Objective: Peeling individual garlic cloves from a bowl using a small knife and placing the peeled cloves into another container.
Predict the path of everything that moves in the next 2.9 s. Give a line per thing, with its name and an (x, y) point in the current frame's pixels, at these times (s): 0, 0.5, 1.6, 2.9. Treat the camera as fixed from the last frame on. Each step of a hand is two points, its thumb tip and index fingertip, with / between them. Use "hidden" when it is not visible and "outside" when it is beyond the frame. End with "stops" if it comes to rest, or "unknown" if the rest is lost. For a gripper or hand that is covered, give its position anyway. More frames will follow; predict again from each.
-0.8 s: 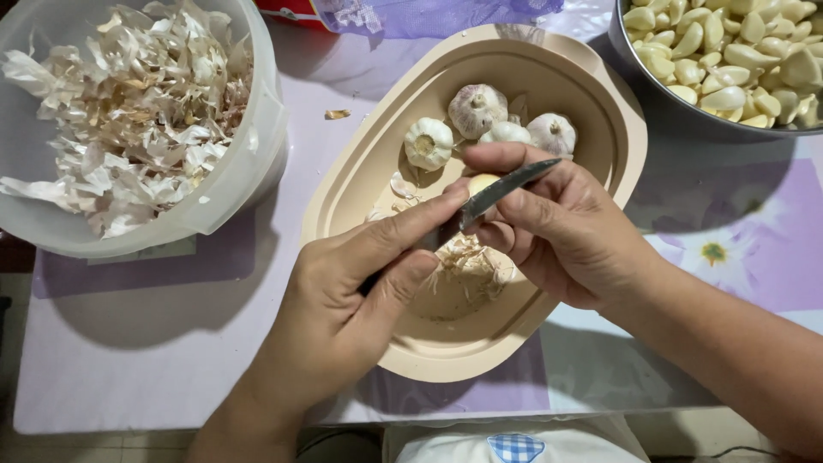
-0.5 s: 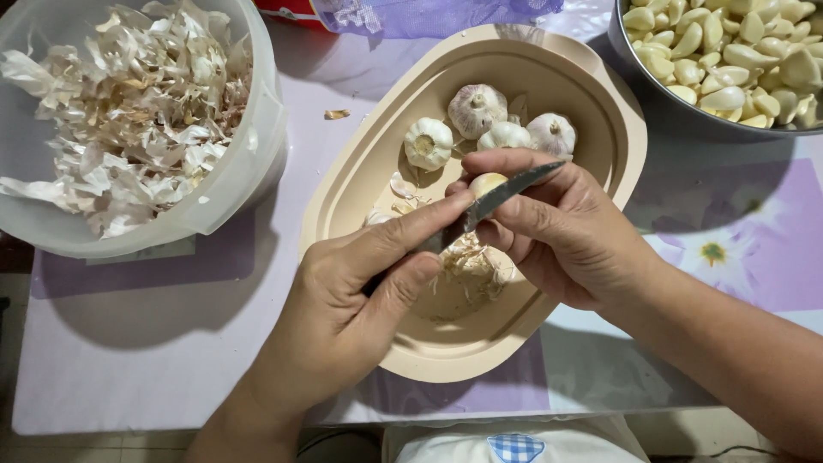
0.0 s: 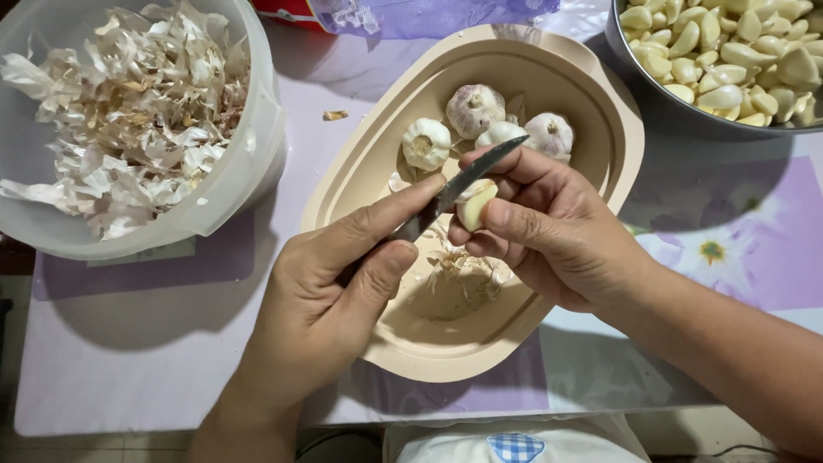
small dark-handled knife: (446, 197) (377, 183) (458, 188) (431, 175)
pale garlic clove: (476, 205) (486, 182) (480, 197) (481, 200)
left hand: (417, 252)/(436, 184) (371, 238)/(369, 159) (418, 261)/(430, 191) (398, 250)/(408, 179)
right hand: (493, 214)/(469, 172) (504, 192)/(488, 152) (496, 216)/(488, 181) (496, 221)/(489, 185)

